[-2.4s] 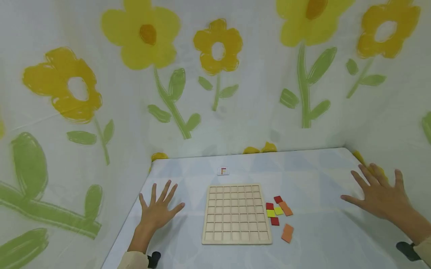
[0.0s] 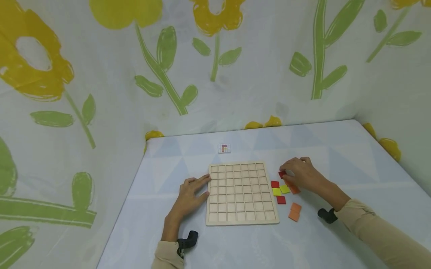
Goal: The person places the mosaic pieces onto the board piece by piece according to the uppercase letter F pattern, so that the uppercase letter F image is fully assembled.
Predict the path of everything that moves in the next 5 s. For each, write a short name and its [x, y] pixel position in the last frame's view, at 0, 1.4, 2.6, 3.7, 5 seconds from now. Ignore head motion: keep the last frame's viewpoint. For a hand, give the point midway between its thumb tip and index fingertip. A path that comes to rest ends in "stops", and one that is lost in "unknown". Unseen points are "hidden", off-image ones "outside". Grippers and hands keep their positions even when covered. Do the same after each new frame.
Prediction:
red square tile: [282, 174] [261, 166] [231, 170] [229, 174] [230, 174]
right hand: [282, 177] [261, 170] [229, 174] [231, 174] [273, 181]

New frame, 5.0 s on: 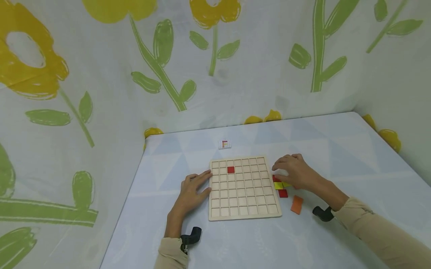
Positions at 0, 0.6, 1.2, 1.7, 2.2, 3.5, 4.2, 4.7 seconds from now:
red square tile: [276, 179] [276, 177] [276, 173] [269, 169] [257, 165] [242, 165] [239, 167] [238, 169]
right hand: [274, 175] [278, 179] [277, 177] [271, 171] [259, 169] [243, 168] [239, 170] [238, 172]

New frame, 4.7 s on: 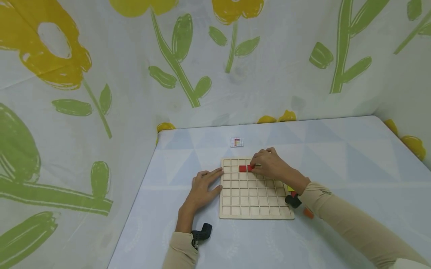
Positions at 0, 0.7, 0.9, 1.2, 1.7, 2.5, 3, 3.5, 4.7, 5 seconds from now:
red square tile: [294, 194] [294, 194] [294, 194] [294, 194] [294, 194] [297, 196] [294, 185] [281, 173] [265, 164] [263, 165]
right hand: [251, 171] [261, 170] [270, 173] [283, 179] [296, 193] [300, 199] [297, 189] [283, 177] [266, 168] [263, 169]

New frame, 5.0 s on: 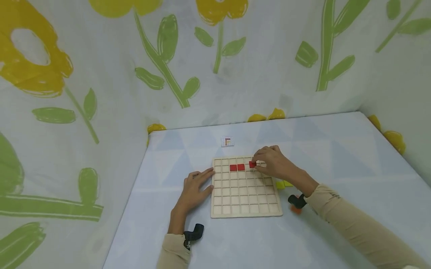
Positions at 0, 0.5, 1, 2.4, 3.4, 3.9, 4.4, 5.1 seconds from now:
orange square tile: hidden hidden hidden [300, 185] [300, 185] [299, 185] [299, 183] [282, 176]
right hand: [252, 168] [251, 168] [250, 167] [263, 168] [300, 184] [301, 187] [300, 185] [284, 179]

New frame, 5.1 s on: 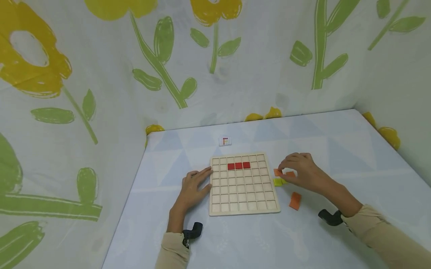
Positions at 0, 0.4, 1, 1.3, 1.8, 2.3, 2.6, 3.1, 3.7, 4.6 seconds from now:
orange square tile: [278, 173] [268, 170] [256, 171] [248, 170] [237, 171] [232, 173] stops
right hand: [280, 176] [270, 174] [257, 174] [249, 173] [237, 174] [232, 175] [232, 175] [231, 176] [237, 174] [265, 175]

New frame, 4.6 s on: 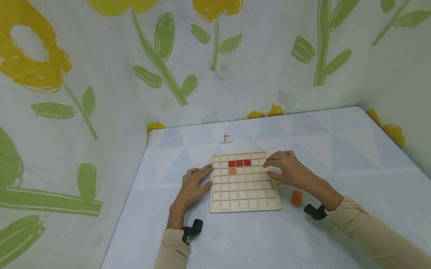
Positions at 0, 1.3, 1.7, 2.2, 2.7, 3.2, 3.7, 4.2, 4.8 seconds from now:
orange square tile: [291, 172] [291, 172] [292, 172] [291, 171] [283, 170] [273, 171] [261, 171] [251, 173] [244, 175]
right hand: [265, 172] [292, 173] [293, 175] [291, 174] [285, 173] [274, 175] [262, 175] [252, 177] [243, 179]

